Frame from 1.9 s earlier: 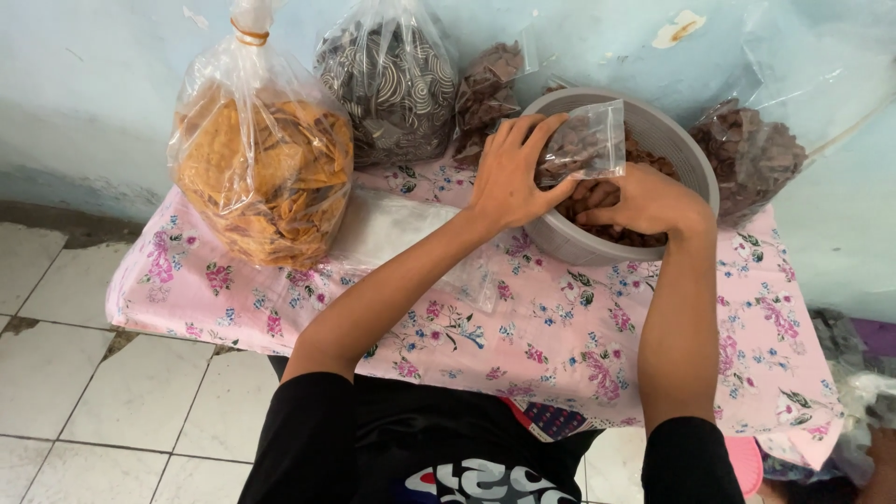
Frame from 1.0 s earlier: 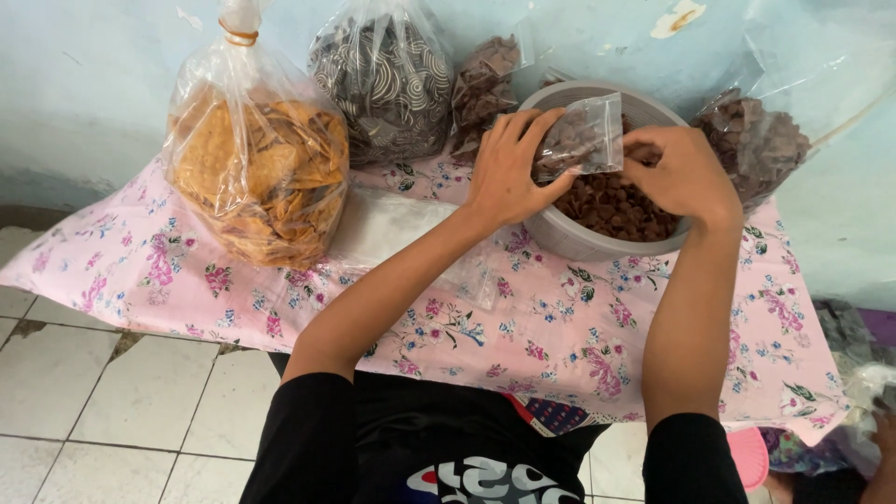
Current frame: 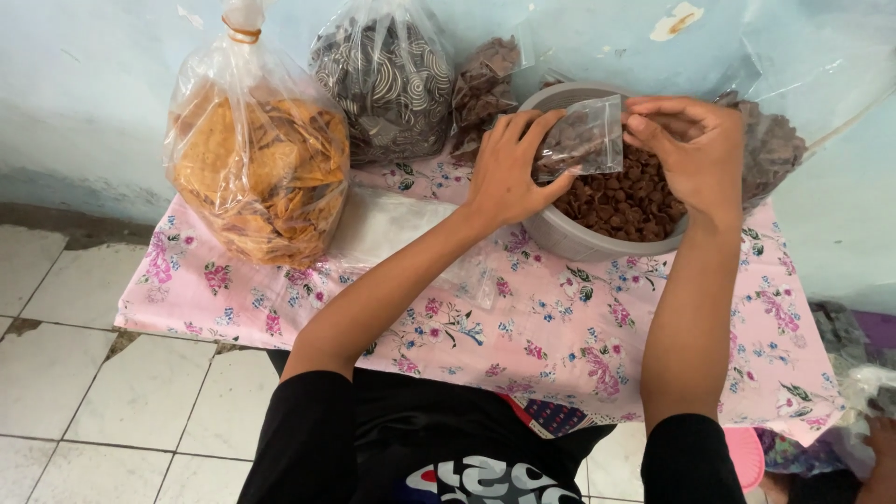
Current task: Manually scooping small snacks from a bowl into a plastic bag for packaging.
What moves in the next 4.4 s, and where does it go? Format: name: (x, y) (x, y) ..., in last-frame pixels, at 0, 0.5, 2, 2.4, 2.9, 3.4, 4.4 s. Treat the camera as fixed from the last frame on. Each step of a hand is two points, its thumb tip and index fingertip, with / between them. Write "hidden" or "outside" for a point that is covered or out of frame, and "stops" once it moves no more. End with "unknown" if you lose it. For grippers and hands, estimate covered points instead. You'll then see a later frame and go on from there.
left hand: (572, 170)/(563, 115) (573, 170)/(564, 115) (572, 171)/(561, 115) (573, 171)/(562, 110) (582, 168)/(571, 96) (579, 169)/(577, 104) (575, 173)/(574, 104)
right hand: (630, 117)/(632, 110) (612, 118)/(621, 117) (612, 121)/(590, 129) (626, 157)/(621, 157) (572, 214)/(589, 220) (579, 202)/(573, 197) (612, 153)/(597, 133)

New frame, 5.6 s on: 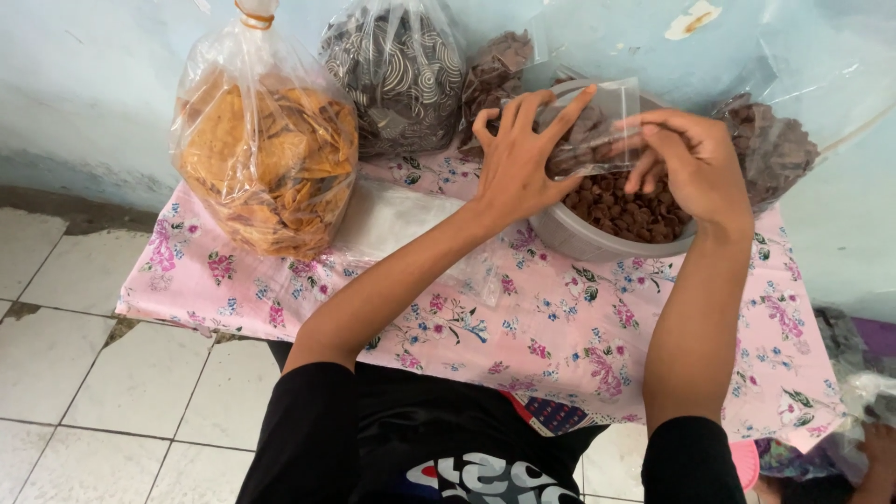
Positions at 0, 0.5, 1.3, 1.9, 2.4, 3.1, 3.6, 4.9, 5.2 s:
small clear plastic snack bag: (588, 130) (586, 125) (582, 140) (579, 144) stops
left hand: (587, 168)/(589, 94) (593, 163)/(581, 75) (594, 177)/(581, 90) (601, 186)/(581, 95) (604, 187)/(571, 94) (570, 177)/(576, 99) (583, 166)/(586, 90) stops
right hand: (645, 124)/(614, 125) (664, 108)/(635, 111) (629, 128)/(599, 158) (606, 147)/(585, 190) (646, 123)/(628, 145) (597, 208)/(588, 191) (599, 215)/(618, 212) (603, 140)/(607, 137) (596, 156)/(594, 145)

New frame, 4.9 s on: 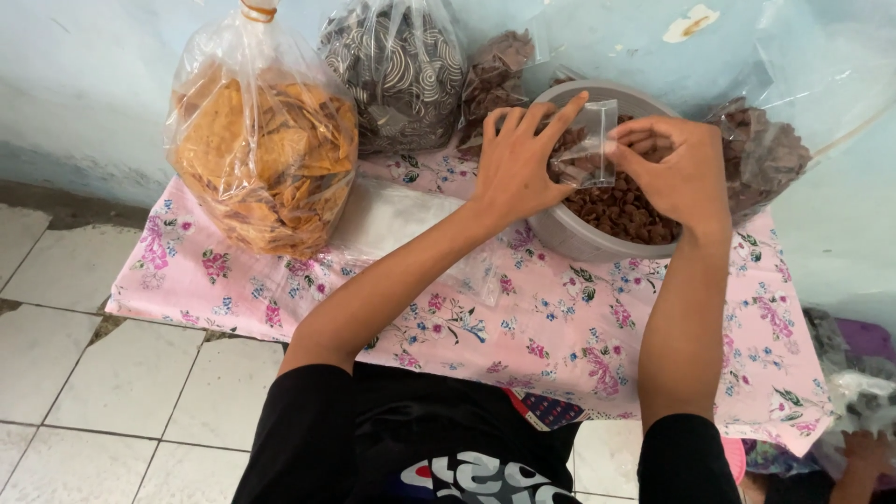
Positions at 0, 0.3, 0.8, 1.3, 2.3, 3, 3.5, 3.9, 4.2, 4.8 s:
right hand: (604, 141)/(608, 138) (597, 158)/(595, 146) (623, 135)/(621, 135) (610, 192)/(620, 168) (601, 211)/(612, 194) (593, 211)/(589, 201) (599, 209)/(586, 196) (617, 171)/(623, 158) (619, 142)/(630, 124) (612, 140)/(629, 121)

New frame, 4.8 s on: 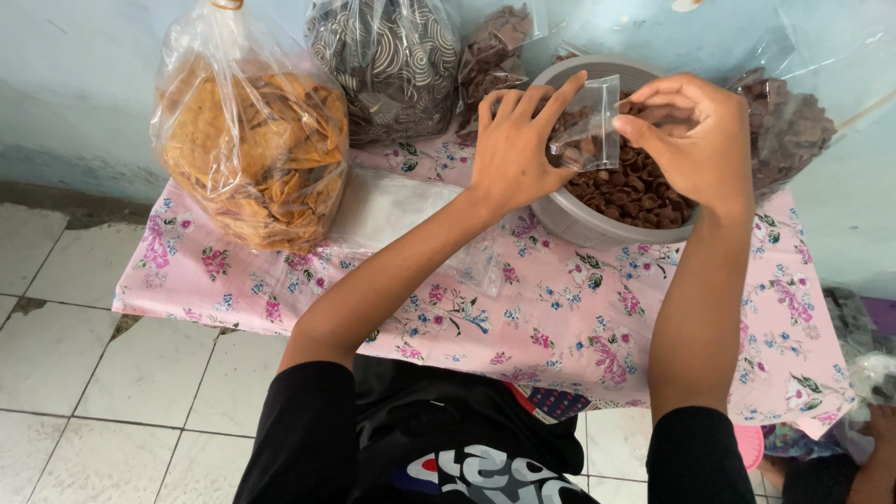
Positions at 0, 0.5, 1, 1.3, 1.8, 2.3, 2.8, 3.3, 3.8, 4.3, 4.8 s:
small clear plastic snack bag: (578, 127) (577, 127) (578, 129) (577, 129) (575, 128) (576, 127) (576, 131) (576, 128) (575, 125) (591, 132) (596, 115)
left hand: (582, 149)/(580, 77) (577, 154)/(578, 77) (584, 151)/(582, 78) (581, 156)/(580, 80) (583, 155)/(574, 77) (574, 156)/(576, 81) (572, 153)/(579, 81) (579, 157)/(576, 79) (588, 162)/(585, 80) (597, 174)/(612, 80) (602, 162)/(588, 71)
right hand: (613, 119)/(631, 97) (591, 109)/(603, 95) (586, 110)/(610, 101) (598, 102)/(607, 101) (604, 105)/(591, 100) (601, 113)/(591, 103) (598, 115)/(581, 100) (604, 99)/(588, 98) (606, 117)/(587, 90) (604, 121)/(604, 98) (629, 98)/(639, 72)

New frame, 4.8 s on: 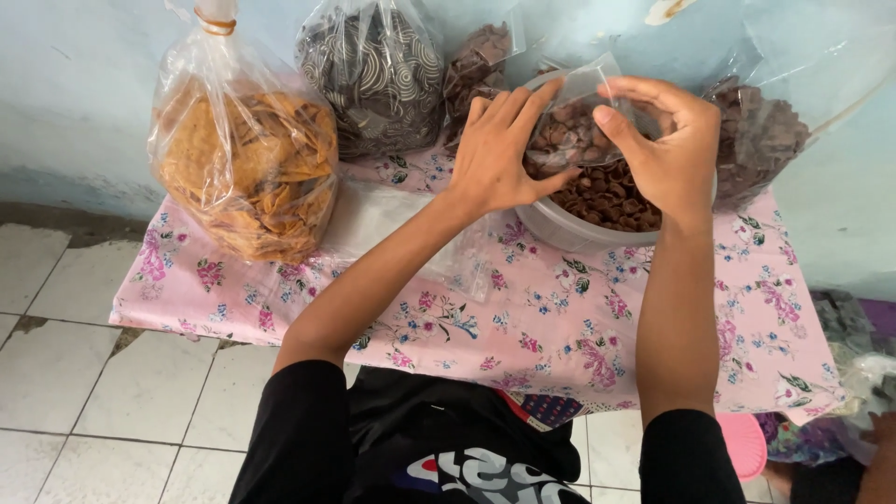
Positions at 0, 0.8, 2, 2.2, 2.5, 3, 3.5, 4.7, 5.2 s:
small clear plastic snack bag: (568, 123) (571, 131) (553, 113) (553, 114) (552, 118) (553, 118) (544, 114) (525, 120) (535, 127)
left hand: (579, 168)/(560, 83) (566, 173)/(570, 77) (572, 152)/(553, 56) (577, 157)/(549, 57) (571, 154)/(554, 62) (584, 158)/(552, 59) (569, 150)/(556, 52) (532, 154)/(554, 73) (549, 156)/(561, 87)
right hand: (596, 106)/(605, 82) (570, 131)/(567, 103) (595, 112)/(594, 106) (567, 138)/(568, 108) (562, 134)/(560, 113) (558, 121)/(564, 113) (555, 114)/(579, 86) (554, 184)/(554, 161) (586, 154)/(571, 149)

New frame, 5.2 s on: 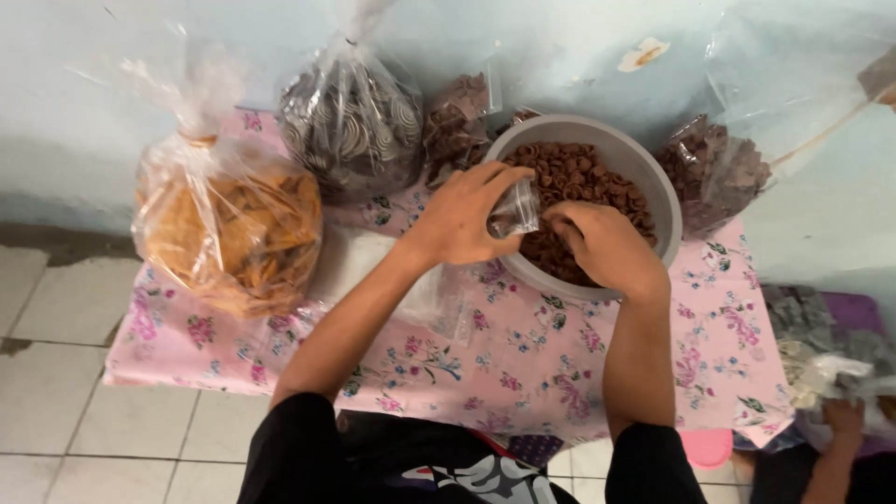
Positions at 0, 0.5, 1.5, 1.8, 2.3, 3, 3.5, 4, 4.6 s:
left hand: (523, 236)/(532, 169) (515, 235)/(538, 157) (517, 234)/(528, 167) (517, 233)/(526, 170) (536, 240)/(546, 168) (534, 248)/(540, 152) (533, 248)/(539, 152) (534, 247)/(541, 154) (544, 248)/(543, 161)
right hand: (558, 226)/(544, 216) (552, 218)/(556, 194) (557, 232)/(559, 217) (567, 215)/(569, 199) (543, 221)/(553, 201) (549, 218)/(563, 205) (542, 218)/(548, 195) (544, 219)/(547, 196) (533, 220)/(539, 209)

